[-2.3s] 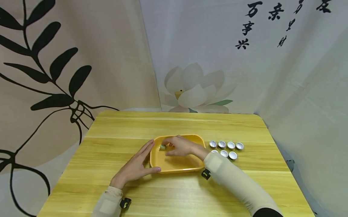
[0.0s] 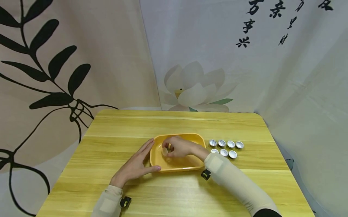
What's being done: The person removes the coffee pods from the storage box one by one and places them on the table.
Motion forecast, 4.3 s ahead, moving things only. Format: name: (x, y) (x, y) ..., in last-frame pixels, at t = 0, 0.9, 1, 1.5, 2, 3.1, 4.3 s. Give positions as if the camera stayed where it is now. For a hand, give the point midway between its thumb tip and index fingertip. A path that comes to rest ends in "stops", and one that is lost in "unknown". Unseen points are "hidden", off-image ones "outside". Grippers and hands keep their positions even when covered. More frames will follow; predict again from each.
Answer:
small white coffee pod: (165, 151) (176, 139) (178, 139) (183, 137) (190, 136) (205, 139) (237, 143)
right hand: (162, 152) (172, 141) (173, 141) (179, 139) (186, 138) (201, 140) (231, 144)

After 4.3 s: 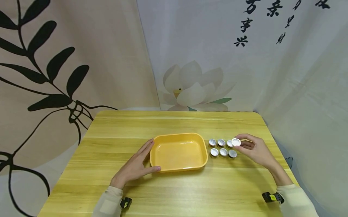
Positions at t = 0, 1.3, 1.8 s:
small white coffee pod: (236, 142) (243, 153) (242, 153)
right hand: (231, 143) (237, 154) (237, 153)

